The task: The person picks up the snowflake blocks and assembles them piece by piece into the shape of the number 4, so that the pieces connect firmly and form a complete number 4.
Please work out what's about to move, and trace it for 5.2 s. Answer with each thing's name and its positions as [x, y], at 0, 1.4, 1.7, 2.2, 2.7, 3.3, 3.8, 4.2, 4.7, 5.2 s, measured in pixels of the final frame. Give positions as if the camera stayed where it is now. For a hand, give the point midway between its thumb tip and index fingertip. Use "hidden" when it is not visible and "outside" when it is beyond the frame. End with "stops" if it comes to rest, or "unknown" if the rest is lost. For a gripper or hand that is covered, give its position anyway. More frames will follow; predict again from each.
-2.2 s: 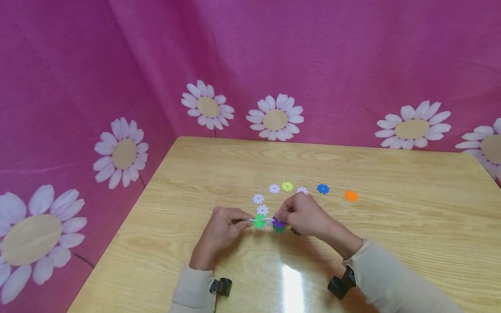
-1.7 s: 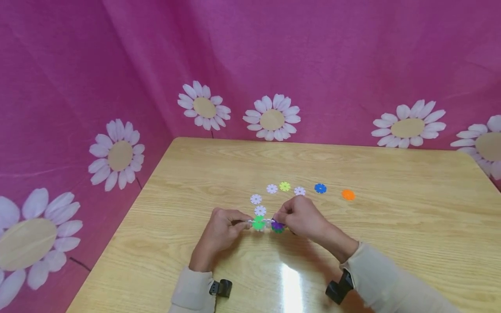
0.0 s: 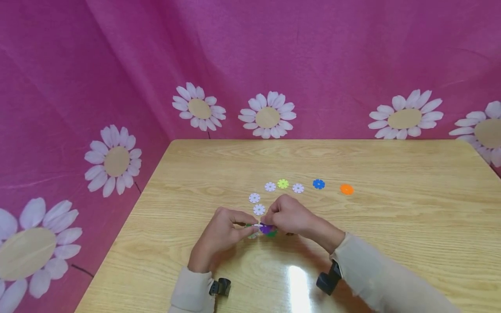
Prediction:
purple snowflake block: [265, 229] [255, 229] [254, 228] [256, 227] [259, 221] [263, 220] [265, 220] [267, 218] stops
white snowflake block: [259, 210] hidden hidden [264, 208] [273, 204] [275, 211] [276, 213] [276, 212] stops
left hand: [262, 224] [253, 228] [252, 228] [253, 225] [257, 221] [260, 220] [263, 221] [264, 218] [263, 216] [263, 214]
right hand: [267, 221] [260, 211] [261, 211] [267, 210] [275, 205] [278, 210] [277, 213] [278, 211] [276, 210] [275, 207]

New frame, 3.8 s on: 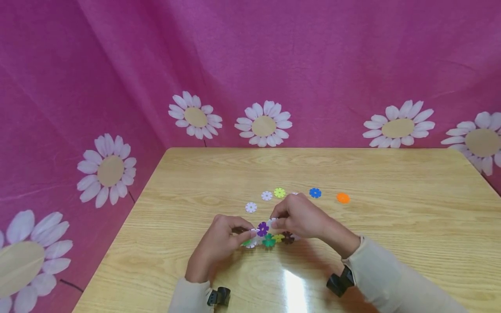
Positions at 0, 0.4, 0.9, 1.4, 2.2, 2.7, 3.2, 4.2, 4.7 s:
multicolored snowflake block assembly: [268, 239] [269, 238] [267, 237] [268, 237] [267, 238] [267, 239] [263, 241] [256, 242] [253, 242]
purple snowflake block: [262, 229] [264, 227] [263, 226] [263, 224] [264, 226] [263, 227] [259, 228] [249, 228] [246, 230]
white snowflake block: [273, 222] [273, 221] [272, 221] [271, 218] [271, 220] [271, 221] [267, 223] [257, 221] [254, 224]
left hand: [259, 230] [260, 227] [259, 225] [260, 223] [261, 224] [260, 226] [256, 227] [247, 228] [243, 229]
right hand: [274, 222] [274, 220] [273, 219] [272, 216] [272, 219] [271, 221] [266, 202] [258, 198] [254, 208]

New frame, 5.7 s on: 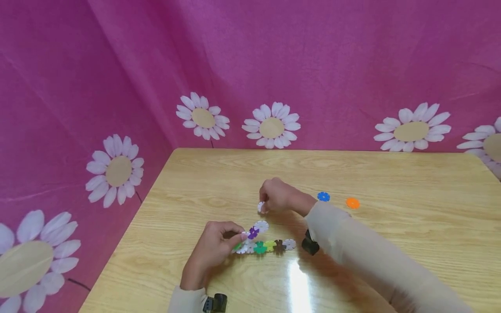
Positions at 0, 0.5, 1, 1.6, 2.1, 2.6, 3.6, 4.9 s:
multicolored snowflake block assembly: [259, 246] [261, 245] [263, 244] [265, 243] [267, 243] [267, 240] [265, 235] [267, 235]
purple snowflake block: [253, 233] [255, 233] [257, 232] [260, 233] [263, 232] [264, 230] [261, 226] hidden
white snowflake block: [261, 226] [263, 227] [265, 227] [269, 227] [271, 227] [273, 226] [269, 221] [262, 226]
white snowflake block: [261, 207] [271, 207] [281, 216] [280, 221] [281, 222] [282, 223] [277, 220] [271, 224]
left hand: [250, 232] [252, 233] [254, 232] [257, 233] [260, 232] [261, 231] [259, 226] [269, 227]
right hand: [265, 207] [278, 206] [286, 215] [285, 221] [287, 220] [286, 220] [281, 217] [278, 214]

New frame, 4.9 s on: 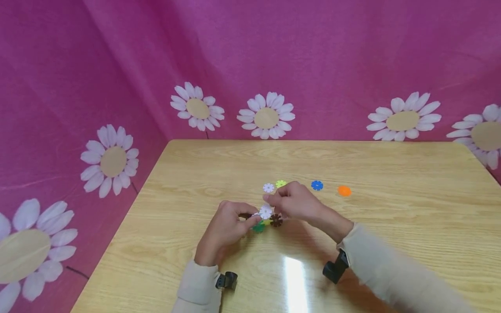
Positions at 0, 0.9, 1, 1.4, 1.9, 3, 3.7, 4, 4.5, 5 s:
white snowflake block: hidden [295, 191] [295, 191] [293, 191] [293, 189] [297, 193] [279, 196] [275, 199] stops
right hand: [273, 203] [294, 183] [295, 183] [297, 189] [295, 191] [296, 191] [280, 196] [276, 198] stops

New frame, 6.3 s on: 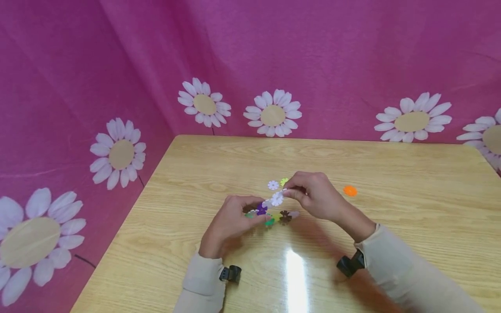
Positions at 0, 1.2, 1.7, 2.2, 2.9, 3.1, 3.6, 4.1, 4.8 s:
multicolored snowflake block assembly: [268, 217] [272, 219] [267, 214] [270, 212] [266, 213] [263, 212] [250, 210] [243, 210] [242, 209]
purple snowflake block: [261, 209] [260, 214] [253, 209] [255, 208] [250, 211] [247, 212] [235, 211] [229, 213] [228, 211]
white snowflake block: [268, 203] [263, 204] [253, 198] [253, 197] [248, 202] [245, 202] [231, 202] [224, 202] [223, 201]
white snowflake block: [276, 199] [269, 197] [255, 189] [253, 188] [245, 192] [242, 192] [227, 192] [220, 194] [219, 192]
white snowflake block: [283, 192] [273, 187] [257, 179] [252, 177] [243, 182] [239, 183] [224, 183] [216, 184] [215, 182]
left hand: [271, 207] [272, 220] [268, 211] [272, 208] [270, 207] [268, 206] [255, 204] [248, 205] [247, 202]
right hand: [284, 191] [286, 186] [299, 188] [291, 196] [282, 196] [279, 194] [282, 177] [277, 177] [273, 186]

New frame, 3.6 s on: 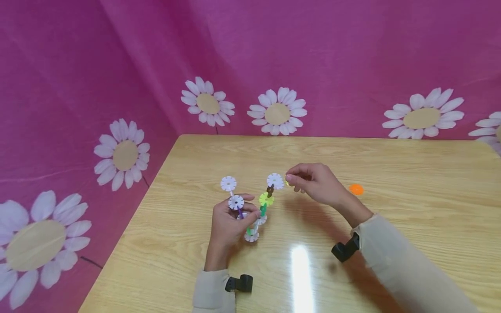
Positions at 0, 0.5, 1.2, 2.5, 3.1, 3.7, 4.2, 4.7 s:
white snowflake block: [278, 185] [278, 185] [275, 183] [282, 190] [286, 193] [282, 200] [282, 203] [279, 205]
right hand: [287, 177] [282, 177] [278, 185] [283, 191] [289, 195] [285, 199] [283, 200] [281, 202]

